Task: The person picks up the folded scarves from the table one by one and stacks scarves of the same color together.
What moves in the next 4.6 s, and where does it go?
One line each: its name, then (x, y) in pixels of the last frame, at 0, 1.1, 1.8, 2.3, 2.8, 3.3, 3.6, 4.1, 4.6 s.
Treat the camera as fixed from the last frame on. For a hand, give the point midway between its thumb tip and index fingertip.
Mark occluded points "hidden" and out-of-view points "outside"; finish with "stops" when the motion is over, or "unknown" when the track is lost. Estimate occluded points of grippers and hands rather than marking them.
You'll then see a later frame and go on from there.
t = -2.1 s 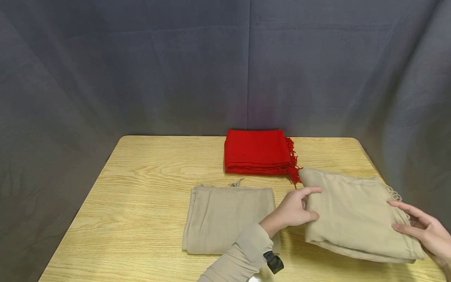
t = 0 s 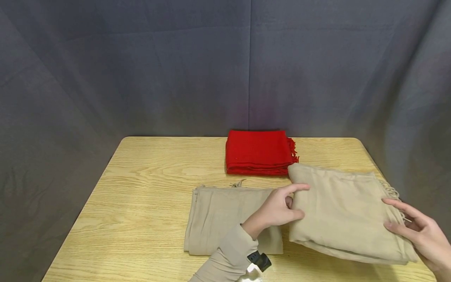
folded beige scarf with looped fringe: (347, 213) (335, 213) (329, 212) (325, 212) (322, 211) (320, 212) (316, 212) (313, 211) (309, 211)
left hand: (302, 198) (292, 197) (286, 196) (282, 195) (280, 195) (277, 195) (275, 194) (271, 194) (268, 194)
right hand: (377, 205) (365, 205) (359, 205) (356, 205) (353, 205) (351, 206) (348, 206) (345, 205) (342, 205)

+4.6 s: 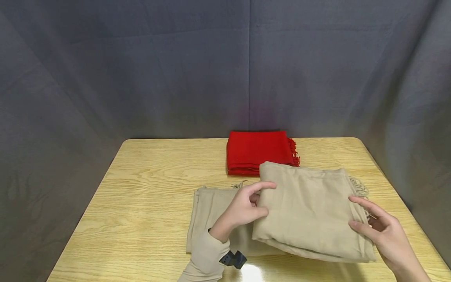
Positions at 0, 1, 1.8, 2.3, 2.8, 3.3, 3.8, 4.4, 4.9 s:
folded beige scarf with looped fringe: (311, 211) (299, 210) (288, 210) (279, 209) (271, 208) (263, 208) (253, 209) (245, 210) (239, 214)
left hand: (269, 195) (259, 195) (248, 196) (241, 196) (234, 196) (226, 197) (220, 198) (213, 200) (209, 204)
right hand: (343, 205) (334, 207) (322, 206) (313, 204) (305, 203) (295, 203) (286, 203) (275, 203) (268, 208)

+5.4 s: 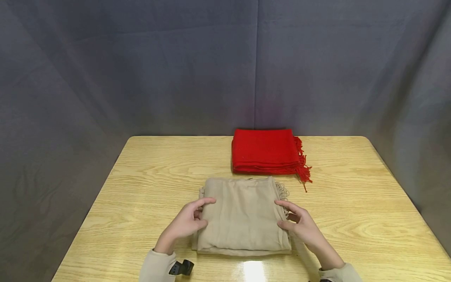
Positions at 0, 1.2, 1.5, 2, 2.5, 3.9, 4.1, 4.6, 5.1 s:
folded beige scarf with looped fringe: (242, 215) (241, 219) (241, 219) (241, 219) (240, 218) (238, 214) (236, 211) (231, 208) (223, 206)
flat folded beige scarf: (195, 242) (195, 242) (195, 242) (195, 242) (196, 240) (239, 253) (238, 252) (232, 249) (223, 248)
left hand: (213, 207) (205, 210) (202, 202) (206, 200) (209, 200) (213, 200) (211, 199) (204, 196) (196, 195)
right hand: (274, 208) (278, 209) (283, 204) (281, 202) (277, 201) (268, 206) (267, 204) (261, 199) (254, 197)

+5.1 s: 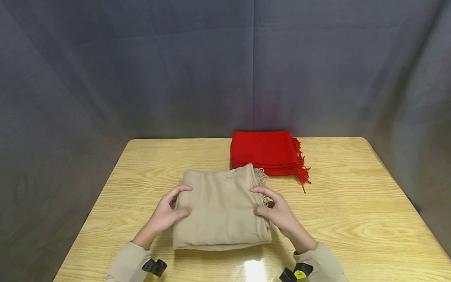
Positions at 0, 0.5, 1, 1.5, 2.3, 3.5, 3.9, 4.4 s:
folded beige scarf with looped fringe: (221, 207) (213, 203) (204, 196) (197, 191) (194, 181) (191, 168) (192, 162) (192, 158)
flat folded beige scarf: (221, 248) (212, 244) (203, 236) (196, 230) (193, 218) (190, 202) (191, 195) (191, 189)
left hand: (194, 196) (187, 192) (179, 187) (173, 182) (170, 173) (169, 160) (171, 156) (172, 151)
right hand: (252, 198) (245, 194) (237, 188) (230, 183) (225, 174) (220, 161) (220, 157) (220, 152)

